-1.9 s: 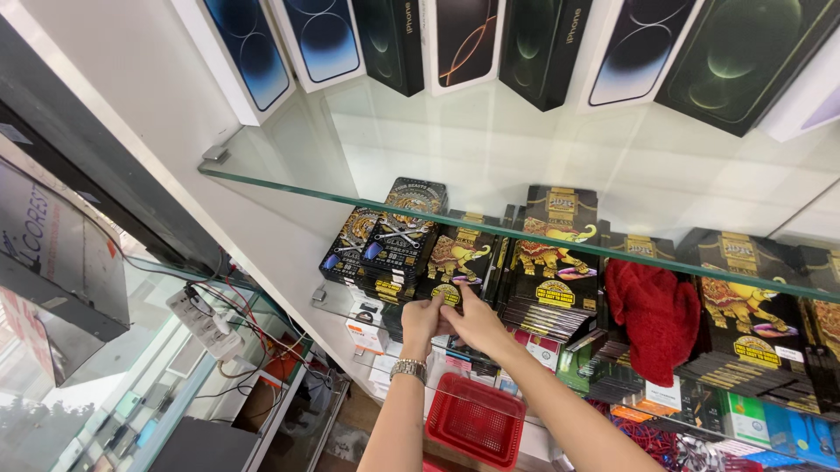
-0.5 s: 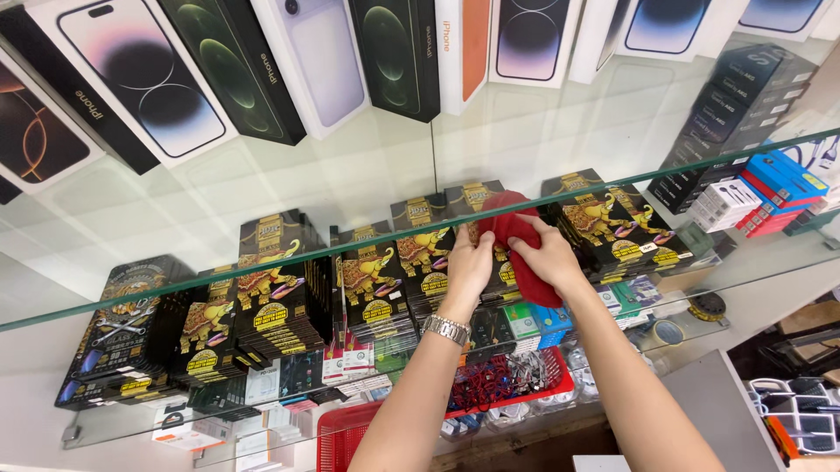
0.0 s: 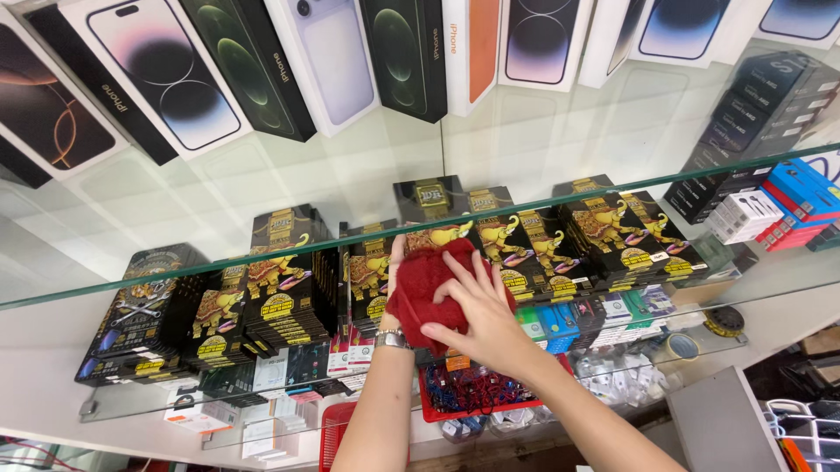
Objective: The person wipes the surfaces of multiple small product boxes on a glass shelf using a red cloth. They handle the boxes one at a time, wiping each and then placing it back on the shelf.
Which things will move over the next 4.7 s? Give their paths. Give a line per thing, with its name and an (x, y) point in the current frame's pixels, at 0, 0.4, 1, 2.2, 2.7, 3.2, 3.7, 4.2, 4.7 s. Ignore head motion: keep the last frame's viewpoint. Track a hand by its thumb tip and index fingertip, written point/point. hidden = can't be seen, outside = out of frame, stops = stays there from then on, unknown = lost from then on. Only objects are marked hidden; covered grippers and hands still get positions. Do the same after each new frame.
red cloth: (430, 288) (465, 215) (453, 238) (392, 270) (402, 265) (402, 265) (402, 265) (402, 265) (392, 270)
black box with gold elephant: (434, 252) (453, 308) (390, 292) (314, 304) (213, 323) (225, 312) (224, 302) stops
left hand: (404, 233)/(446, 234) (436, 293)/(452, 287) (369, 278)/(379, 271) (279, 300)/(274, 287) (146, 329)/(179, 322) (191, 358)/(207, 354) (211, 353)/(221, 353) (209, 335)/(219, 350) (241, 268)/(262, 290)
right hand: (431, 327)/(444, 302) (463, 205)/(482, 193) (447, 210)/(452, 210) (351, 261)/(364, 252) (237, 339)/(253, 319) (233, 339)/(237, 344) (234, 350)/(211, 324) (227, 336)/(213, 311) (351, 271)/(351, 228)

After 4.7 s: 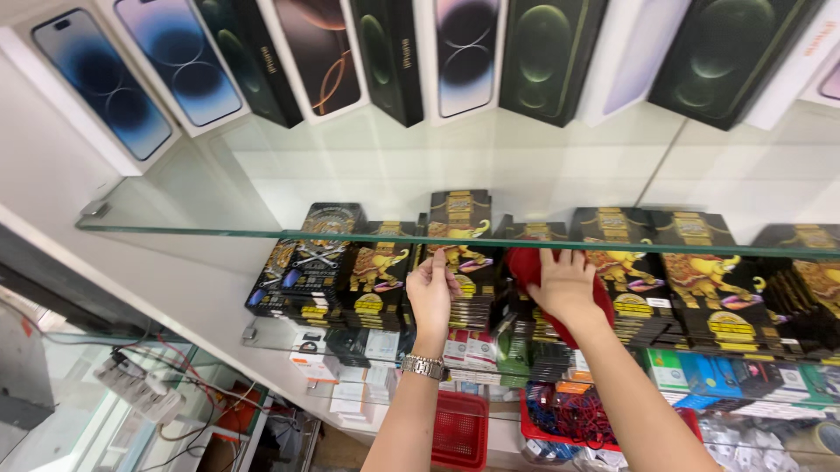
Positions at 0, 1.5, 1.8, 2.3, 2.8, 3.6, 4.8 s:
red cloth: (558, 286) (757, 293) (812, 307) (819, 327) (698, 297) (682, 310) (658, 287)
black box with gold elephant: hidden (750, 346) (753, 381) (736, 371) (693, 342) (611, 292) (402, 288)
left hand: (437, 251)/(451, 277) (769, 303)/(751, 302) (799, 365)/(789, 338) (766, 349)/(757, 329) (687, 280)/(699, 285) (576, 274)/(595, 274) (381, 284)/(370, 272)
right hand: (528, 279)/(541, 235) (780, 300)/(813, 261) outside outside (733, 317)/(757, 296) (740, 308)/(722, 286) (434, 293)/(439, 273)

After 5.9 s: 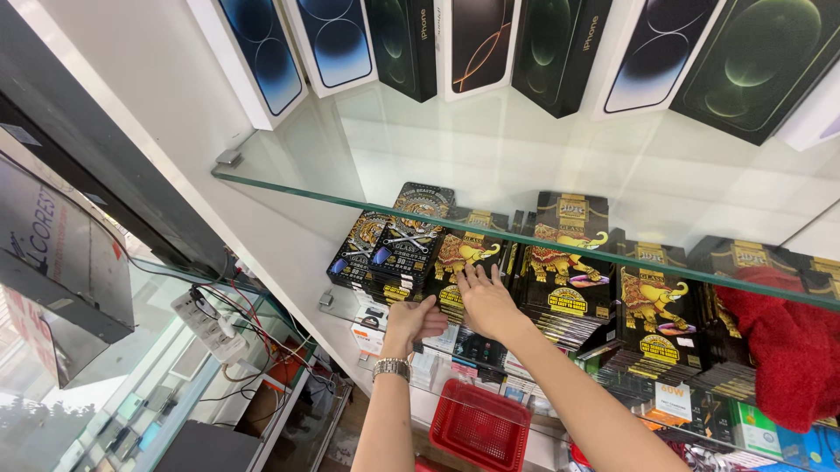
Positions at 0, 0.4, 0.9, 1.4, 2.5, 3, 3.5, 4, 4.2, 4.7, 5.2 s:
red cloth: (784, 344) (784, 344) (784, 351) outside outside outside outside outside (788, 367) (820, 371) (784, 339)
black box with gold elephant: hidden hidden hidden hidden outside outside (820, 366) (790, 353) (810, 365) (798, 387) (626, 324)
left hand: (433, 296)/(437, 311) (459, 274)/(466, 297) (682, 289)/(683, 310) outside/(828, 349) outside outside (837, 342)/(816, 335) (791, 336)/(785, 335) (828, 352)/(815, 333) (823, 355)/(797, 339) (609, 296)/(601, 289)
right hand: (471, 313)/(463, 272) (466, 287)/(470, 251) (754, 344)/(812, 296) outside outside outside outside outside outside outside (750, 330)/(800, 296)

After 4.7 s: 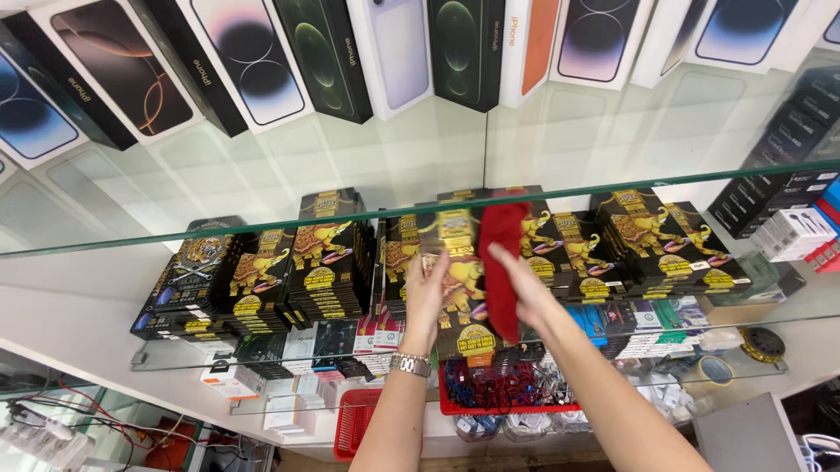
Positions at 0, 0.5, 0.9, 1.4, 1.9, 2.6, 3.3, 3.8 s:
red cloth: (501, 265) (478, 251) (480, 251) (480, 251) (480, 251) (480, 251) (512, 251) (581, 266)
black box with gold elephant: (463, 281) (357, 281) (281, 288) (243, 282) (253, 272) stops
left hand: (443, 253)/(443, 248) (317, 264)/(322, 261) (245, 274)/(236, 268) (220, 307)/(205, 316) (227, 316)/(238, 325) (297, 245)/(312, 262) (471, 259)/(479, 276) (533, 260)/(535, 273)
right hand: (495, 245)/(479, 247) (426, 253)/(442, 219) (308, 296)/(312, 280) (227, 338)/(231, 296) (256, 310)/(248, 289) (358, 219)/(367, 192) (508, 243)/(525, 233) (595, 247)/(591, 235)

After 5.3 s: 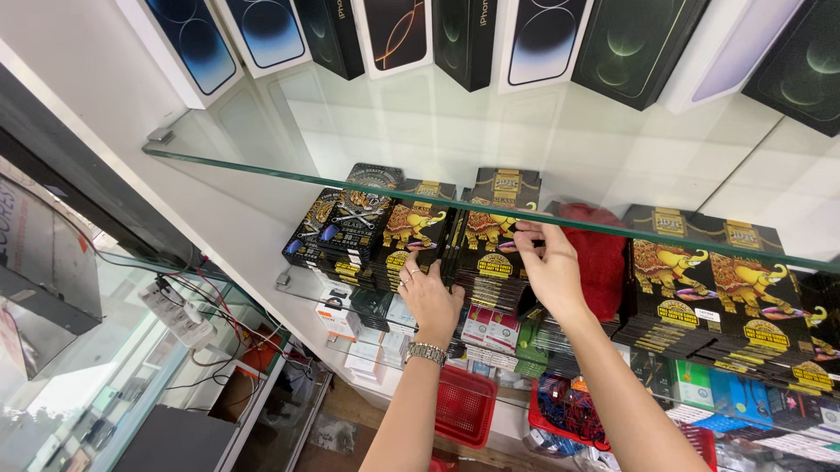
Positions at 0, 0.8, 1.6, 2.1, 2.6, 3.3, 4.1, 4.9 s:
thin black and gold box: (458, 236) (429, 222) hidden hidden hidden hidden hidden hidden
stack of black elephant boxes: (500, 227) (500, 227) (526, 242) (667, 293) (763, 332) outside outside outside
left hand: (454, 290)/(434, 265) (431, 238)/(413, 228) (490, 238)/(468, 224) (674, 267)/(659, 257) (768, 303)/(763, 300) outside/(835, 329) outside (607, 253)/(614, 248)
right hand: (518, 236)/(523, 218) (487, 259)/(488, 248) (579, 257)/(569, 237) (728, 308)/(734, 285) outside outside outside (642, 257)/(616, 255)

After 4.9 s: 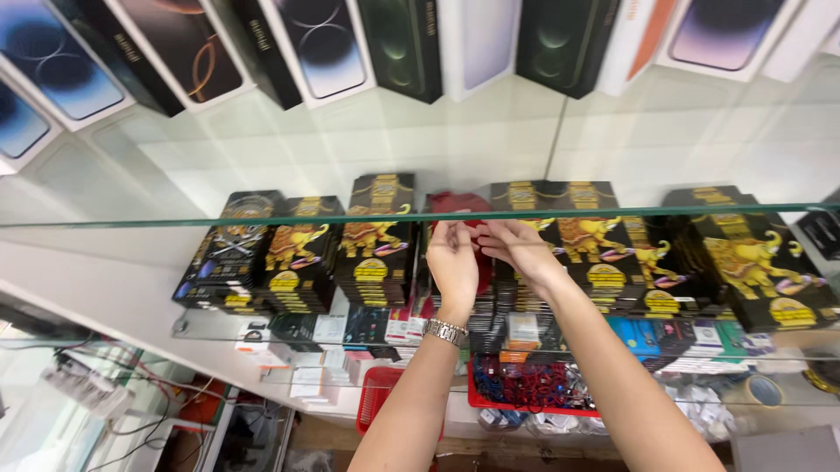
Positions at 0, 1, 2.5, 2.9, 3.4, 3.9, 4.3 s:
stack of black elephant boxes: (375, 236) (380, 229) (555, 225) stops
stack of black elephant boxes: hidden hidden (386, 256) (388, 248) (391, 250) (372, 237) (436, 218)
left hand: (461, 223)/(468, 218) (355, 224)/(370, 230) (471, 220)/(456, 207) (373, 246)/(356, 250) (374, 253)/(374, 269) (355, 238)/(365, 249) (406, 220)/(436, 224)
right hand: (495, 221)/(482, 223) (396, 227)/(385, 242) (504, 228)/(510, 200) (391, 250)/(410, 238) (398, 251)/(418, 252) (382, 252)/(411, 232) (468, 224)/(482, 200)

